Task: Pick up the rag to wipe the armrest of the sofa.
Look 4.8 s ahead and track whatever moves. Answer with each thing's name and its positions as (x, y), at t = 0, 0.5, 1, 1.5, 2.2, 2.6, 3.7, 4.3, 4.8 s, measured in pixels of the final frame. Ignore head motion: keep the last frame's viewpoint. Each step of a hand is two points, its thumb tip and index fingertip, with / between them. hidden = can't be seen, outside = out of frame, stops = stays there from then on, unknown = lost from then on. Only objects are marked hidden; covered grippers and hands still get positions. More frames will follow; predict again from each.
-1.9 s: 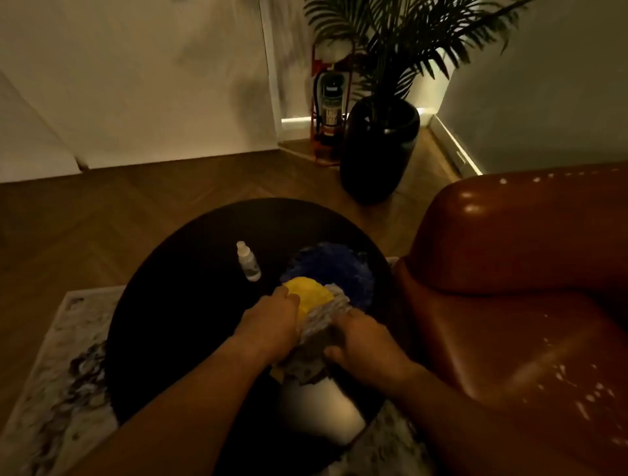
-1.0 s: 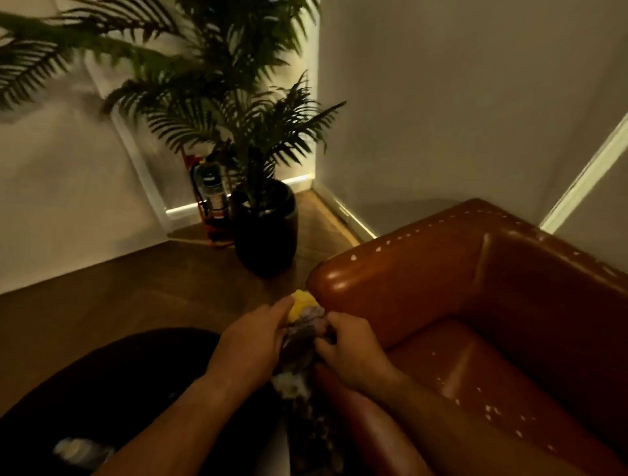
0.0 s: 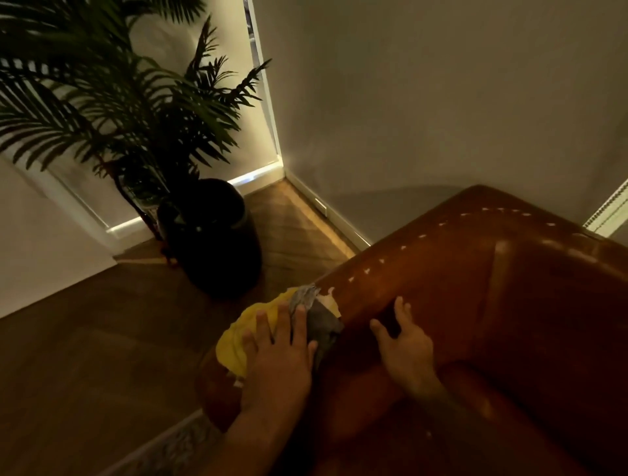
yellow and gray rag: (281, 331) (268, 333) (276, 327) (313, 298) (365, 261) (355, 269) (432, 224) (472, 205) (460, 216)
left hand: (314, 339)/(298, 300) (276, 345)/(284, 315) (285, 354)/(294, 323) (322, 306)/(333, 281) (376, 266)/(389, 244) (368, 277)/(376, 251) (432, 229)/(439, 223) (510, 227)/(491, 204) (471, 238)/(474, 219)
right hand: (372, 317)/(399, 293) (372, 315)/(400, 286) (375, 317)/(404, 279) (393, 328)/(403, 278) (415, 306)/(428, 267) (431, 281)/(446, 257) (467, 254)/(465, 231) (491, 282)/(498, 239) (492, 282)/(499, 239)

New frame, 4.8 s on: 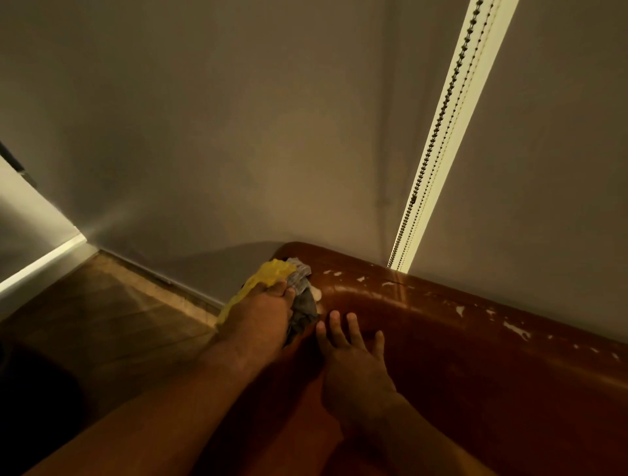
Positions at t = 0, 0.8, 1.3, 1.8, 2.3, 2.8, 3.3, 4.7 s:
yellow and gray rag: (274, 297) (316, 270) (270, 306) (351, 284) (355, 284) (403, 297) (433, 305) (469, 313)
left hand: (292, 323)/(291, 292) (334, 289)/(345, 257) (295, 317)/(293, 298) (373, 289)/(380, 266) (380, 294)/(386, 271) (429, 310)/(440, 286) (455, 321)/(471, 295) (492, 328)/(505, 301)
right hand: (328, 373)/(319, 315) (325, 371)/(317, 316) (335, 368)/(332, 325) (404, 400)/(401, 338) (400, 393)/(399, 336) (464, 416)/(461, 353) (466, 415)/(463, 354) (551, 440)/(530, 371)

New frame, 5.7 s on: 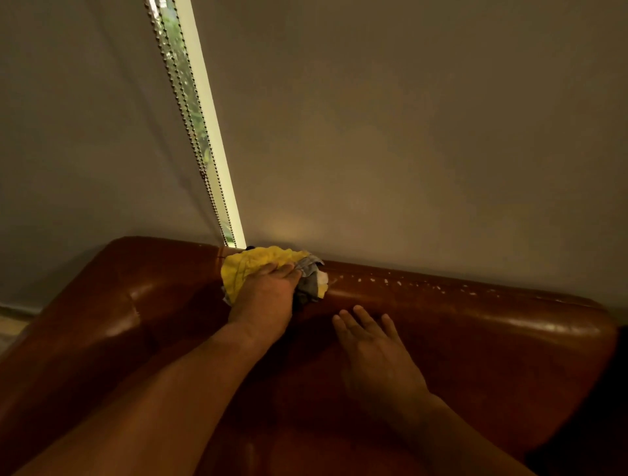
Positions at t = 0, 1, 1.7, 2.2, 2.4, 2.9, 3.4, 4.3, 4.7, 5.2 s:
yellow and gray rag: (273, 277) (304, 280) (370, 286) (387, 296) (387, 296) (398, 296) (390, 292) (475, 314) (465, 298) (452, 298)
left hand: (288, 291)/(299, 262) (319, 297)/(331, 268) (389, 301)/(400, 273) (340, 287)/(343, 265) (340, 283)/(339, 268) (341, 283)/(337, 266) (341, 282)/(338, 265) (359, 283)/(351, 264) (413, 291)/(404, 283) (411, 291)/(408, 285)
right hand: (345, 354)/(334, 306) (362, 358)/(352, 306) (444, 340)/(431, 306) (371, 300)/(373, 266) (366, 308)/(368, 276) (365, 315)/(370, 274) (361, 295)/(362, 272) (444, 327)/(436, 295) (430, 306)/(426, 277) (422, 301)/(418, 278)

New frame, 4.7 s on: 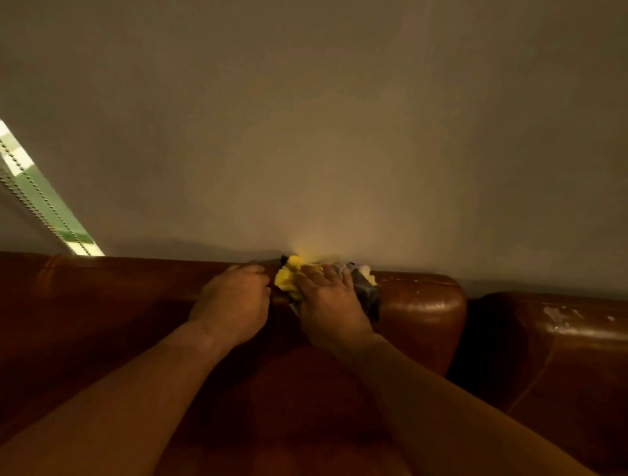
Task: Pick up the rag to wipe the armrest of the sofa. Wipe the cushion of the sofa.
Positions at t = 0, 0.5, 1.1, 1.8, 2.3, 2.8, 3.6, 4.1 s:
yellow and gray rag: (327, 288) (314, 288) (406, 295) (396, 297) (444, 299) (397, 298) (393, 301) (390, 330)
left hand: (270, 285)/(269, 277) (268, 285)/(271, 279) (289, 280)/(285, 278) (324, 285)/(320, 283) (323, 286)/(319, 286) (322, 286)/(319, 285) (323, 287)/(319, 285) (345, 300)/(334, 285)
right hand: (291, 300)/(291, 269) (282, 295)/(284, 271) (370, 297)/(370, 276) (366, 309)/(360, 285) (422, 295)/(419, 279) (365, 306)/(360, 283) (363, 305)/(358, 283) (382, 342)/(367, 323)

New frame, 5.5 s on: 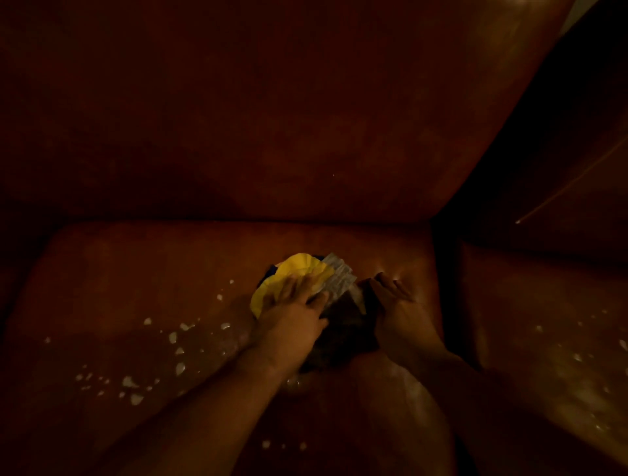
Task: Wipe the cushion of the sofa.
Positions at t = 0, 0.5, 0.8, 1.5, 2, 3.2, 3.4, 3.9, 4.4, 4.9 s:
yellow and gray rag: (309, 304) (307, 304) (252, 292) (225, 299) (154, 300) (80, 396) (96, 375) (115, 381) (158, 394) (182, 406)
left hand: (325, 317)/(325, 285) (325, 316)/(324, 282) (273, 295)/(266, 264) (248, 305)/(243, 273) (179, 299)/(167, 271) (108, 394)/(94, 352) (127, 372)/(113, 334) (145, 382)/(134, 339) (195, 401)/(189, 354) (204, 411)/(209, 366)
right hand: (380, 312)/(368, 274) (375, 315)/(361, 280) (344, 314)/(342, 280) (309, 308)/(311, 273) (252, 289)/(261, 258) (197, 327)/(203, 286) (200, 327)/(204, 287) (215, 331)/(210, 294) (256, 331)/(246, 297) (266, 324)/(251, 295)

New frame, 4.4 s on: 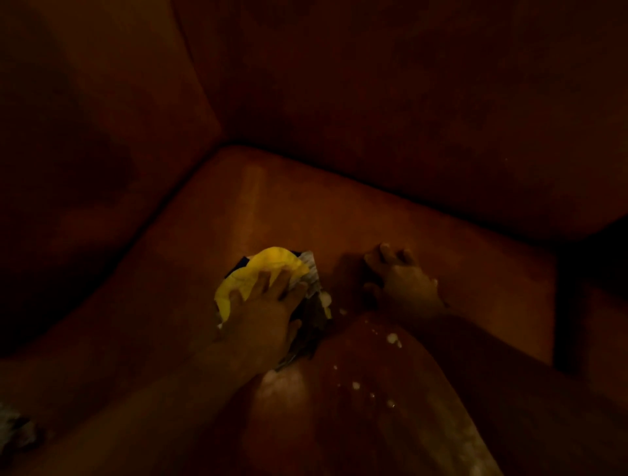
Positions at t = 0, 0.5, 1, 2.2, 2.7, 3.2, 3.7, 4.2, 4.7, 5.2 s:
yellow and gray rag: (272, 301) (292, 318) (369, 344) (400, 342) (341, 323) (297, 323) (253, 324) (236, 333) (339, 378) (381, 400)
left hand: (300, 320)/(306, 279) (309, 331)/(322, 295) (389, 365)/(402, 331) (354, 296)/(360, 276) (175, 345)/(168, 309) (178, 341)/(172, 305) (178, 342)/(171, 303) (177, 342)/(169, 301) (264, 371)/(282, 335) (301, 385)/(308, 342)
right hand: (365, 285)/(363, 253) (387, 277)/(375, 249) (432, 294)/(424, 268) (404, 337)/(403, 296) (301, 343)/(310, 296) (258, 338)/(265, 300) (224, 344)/(222, 302) (201, 351)/(206, 308) (298, 393)/(303, 345) (338, 410)/(347, 362)

